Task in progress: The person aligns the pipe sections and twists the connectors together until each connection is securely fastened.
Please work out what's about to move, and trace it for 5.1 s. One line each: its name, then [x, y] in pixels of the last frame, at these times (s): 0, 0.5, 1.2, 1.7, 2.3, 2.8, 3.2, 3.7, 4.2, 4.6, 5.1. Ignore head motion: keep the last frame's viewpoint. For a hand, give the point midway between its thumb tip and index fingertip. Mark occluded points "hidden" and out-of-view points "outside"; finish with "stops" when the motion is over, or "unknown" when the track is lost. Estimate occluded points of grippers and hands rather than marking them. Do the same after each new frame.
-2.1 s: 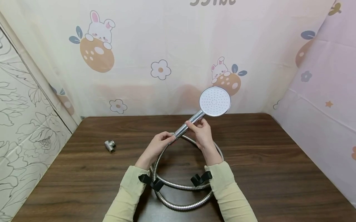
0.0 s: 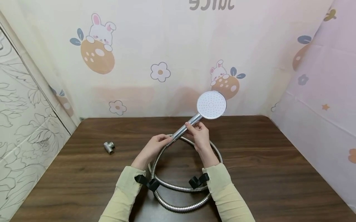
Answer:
chrome shower head with white face: [204, 112] [199, 112] [193, 113] [189, 115] [186, 118] [183, 120] [182, 121] [180, 124] [178, 125] [177, 127] [176, 128]
left hand: [177, 141] [171, 146] [172, 147] [173, 150] [173, 150] [172, 152] stops
right hand: [193, 124] [192, 123] [188, 124] [186, 126] [184, 130] [182, 132] [181, 134] [179, 137] stops

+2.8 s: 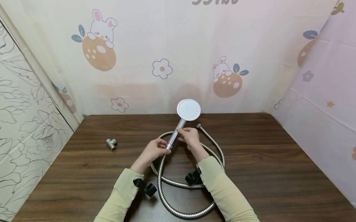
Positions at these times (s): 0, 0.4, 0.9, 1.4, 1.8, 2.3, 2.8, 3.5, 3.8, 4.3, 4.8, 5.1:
chrome shower head with white face: [185, 117] [184, 119] [182, 121] [180, 123] stops
left hand: [174, 149] [174, 149] [174, 150] [174, 151] [174, 151] [173, 150] [173, 150] [173, 150] [172, 149] [169, 146] [163, 142] [158, 142]
right hand: [184, 130] [183, 132] [181, 135] [180, 136] [180, 136] [180, 137] [180, 137] [181, 137] [182, 137] [186, 135] [191, 130] [195, 129]

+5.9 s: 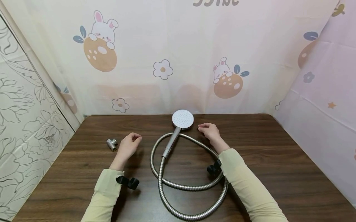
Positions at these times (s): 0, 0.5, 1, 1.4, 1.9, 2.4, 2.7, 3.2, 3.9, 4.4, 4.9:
small metal angle valve: [112, 144] [112, 144] [112, 144] [112, 144] [112, 144] [112, 143] [112, 142] [113, 142] [115, 139] [121, 134] [124, 133]
left hand: [145, 137] [137, 135] [129, 135] [123, 135] [115, 138] [113, 141] [114, 142] [116, 141] [119, 138] [125, 134] [128, 131]
right hand: [204, 128] [207, 127] [210, 127] [210, 128] [211, 129] [210, 130] [210, 131] [209, 128] [206, 124] [207, 121] [210, 120]

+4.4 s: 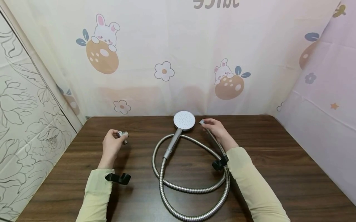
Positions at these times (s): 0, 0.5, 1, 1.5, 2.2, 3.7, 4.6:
small metal angle valve: [122, 135] [126, 134] [131, 131] [141, 129] [151, 128] [168, 123] [169, 123]
left hand: [127, 135] [130, 132] [137, 129] [147, 127] [157, 126] [172, 123] [173, 122]
right hand: [208, 122] [211, 121] [211, 121] [210, 120] [203, 123] [187, 129] [182, 131]

